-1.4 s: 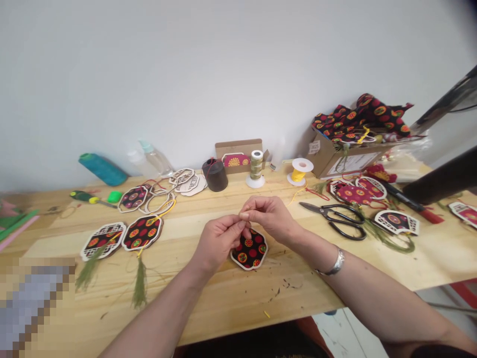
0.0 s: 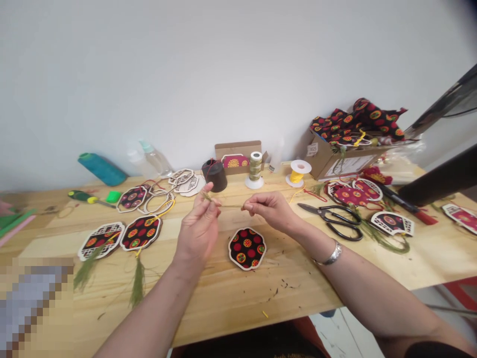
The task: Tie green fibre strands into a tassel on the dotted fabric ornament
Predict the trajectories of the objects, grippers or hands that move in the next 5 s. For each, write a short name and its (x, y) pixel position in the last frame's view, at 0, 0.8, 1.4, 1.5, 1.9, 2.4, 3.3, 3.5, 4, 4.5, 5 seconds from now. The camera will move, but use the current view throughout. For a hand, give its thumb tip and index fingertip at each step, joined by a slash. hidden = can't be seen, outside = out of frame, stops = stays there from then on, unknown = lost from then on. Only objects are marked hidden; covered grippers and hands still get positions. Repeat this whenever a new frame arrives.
bunch of green fibre strands: (224, 205) (240, 202) hidden hidden hidden hidden (228, 215) (226, 211) (226, 225) (224, 242) (228, 227)
black scissors: (332, 217) (332, 217) (332, 217) (332, 217) (332, 217) (332, 217) (332, 217) (332, 217) (330, 217) (331, 218) (304, 235)
left hand: (217, 202)/(218, 201) (171, 196)/(161, 181) (241, 215)/(250, 212) (243, 217)/(250, 220) (242, 221)/(247, 229) (233, 223)/(241, 226) (228, 213)/(235, 219) (227, 211)/(234, 216) (232, 217)/(236, 221) (229, 228)/(232, 231) (234, 219)/(239, 222)
right hand: (245, 205)/(248, 214) (253, 197)/(254, 204) (249, 216)/(245, 225) (249, 215)/(244, 223) (249, 215)/(244, 222) (250, 213)/(243, 220) (253, 126)/(250, 129) (276, 94)/(271, 94) (344, 214)/(331, 210) (348, 223)/(337, 219) (311, 225)/(286, 253)

